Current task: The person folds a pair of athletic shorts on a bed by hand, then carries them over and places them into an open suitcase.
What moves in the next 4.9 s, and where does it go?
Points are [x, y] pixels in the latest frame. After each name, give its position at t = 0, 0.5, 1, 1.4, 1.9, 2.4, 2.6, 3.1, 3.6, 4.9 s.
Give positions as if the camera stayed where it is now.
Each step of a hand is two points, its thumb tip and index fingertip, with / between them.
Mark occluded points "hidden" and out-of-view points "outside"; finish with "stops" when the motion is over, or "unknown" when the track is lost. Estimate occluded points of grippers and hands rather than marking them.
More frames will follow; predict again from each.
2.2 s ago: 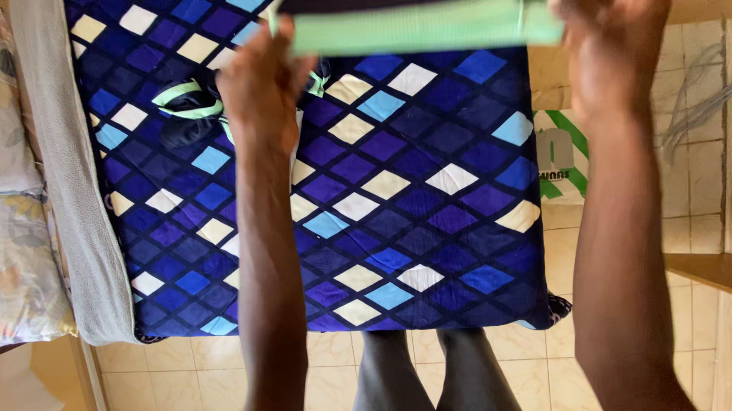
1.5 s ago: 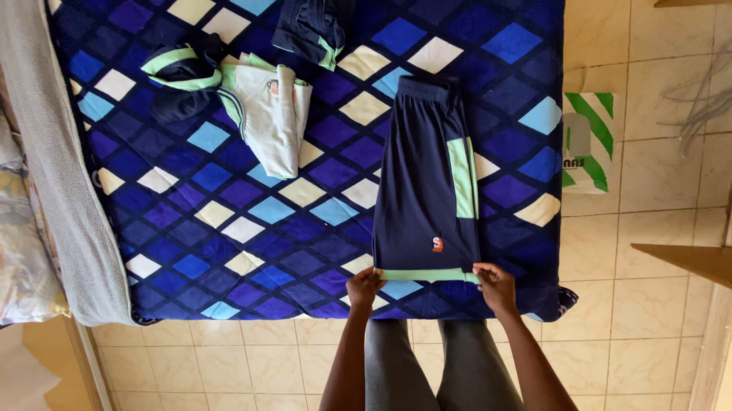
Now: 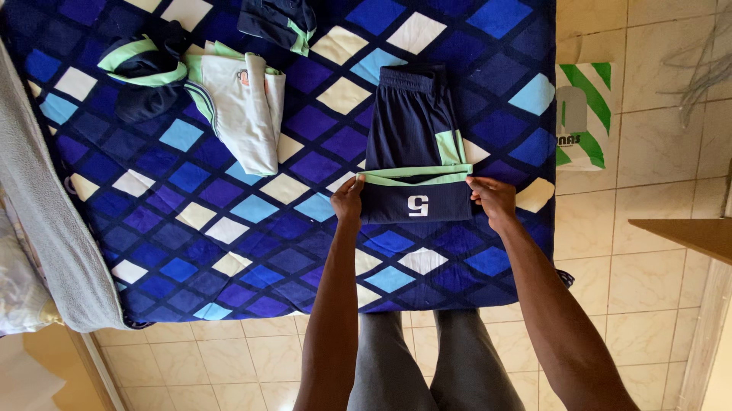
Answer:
navy athletic shorts with green trim: [415, 148] [416, 149] [416, 149] [424, 183] [432, 219] [430, 197] [430, 191] [428, 184] stops
left hand: [365, 179]/[359, 177] [362, 181]/[357, 184] [367, 213]/[362, 211] [375, 243]/[370, 240] [376, 270]/[367, 258] [380, 184]/[377, 178] [379, 166]/[374, 161] [433, 201]/[431, 178] [428, 195]/[428, 162] [400, 172]/[371, 172]
right hand: [467, 179]/[469, 180] [473, 173]/[473, 183] [461, 203]/[474, 219] [473, 234]/[483, 252] [485, 265]/[494, 251] [478, 191]/[485, 186] [479, 171]/[484, 173] [429, 194]/[432, 172] [428, 185]/[436, 158] [483, 169]/[493, 174]

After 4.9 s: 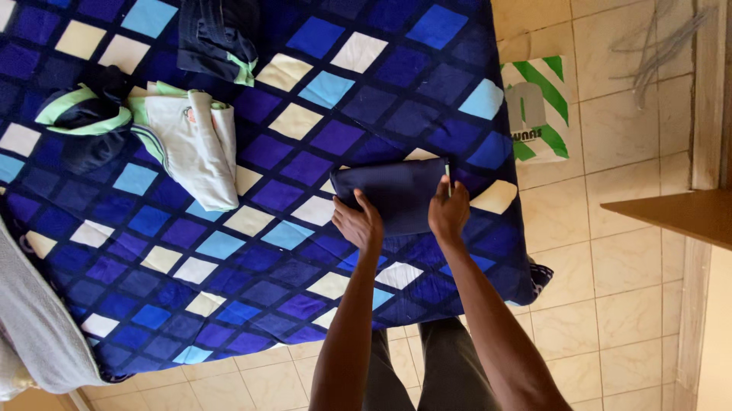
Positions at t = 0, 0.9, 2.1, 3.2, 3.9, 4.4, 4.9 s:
navy athletic shorts with green trim: [392, 196] [405, 279] outside outside outside outside outside
left hand: [360, 190]/[331, 193] [371, 273]/[392, 265] outside/[469, 408] outside outside outside outside
right hand: [441, 176]/[453, 179] [436, 255]/[419, 255] outside outside outside outside outside

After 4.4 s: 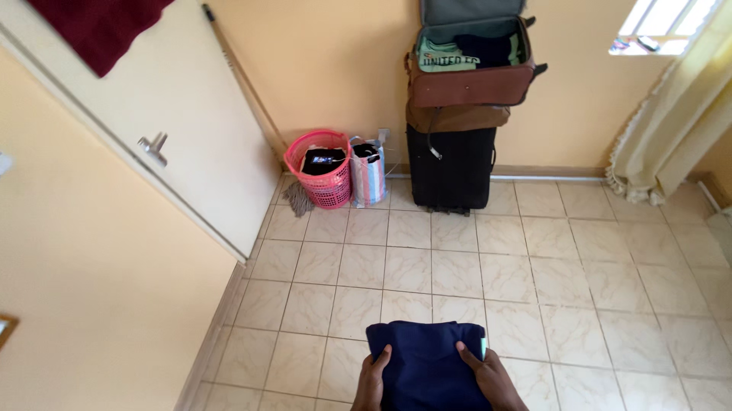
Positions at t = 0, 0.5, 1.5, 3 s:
navy athletic shorts with green trim: [428, 365] [431, 307] [465, 187] [497, 50]
left hand: [386, 346]/[391, 351] [399, 279]/[404, 290] [440, 164]/[444, 176] [472, 40]/[474, 50]
right hand: [459, 344]/[453, 359] [466, 294]/[455, 308] [492, 180]/[486, 196] [517, 35]/[512, 48]

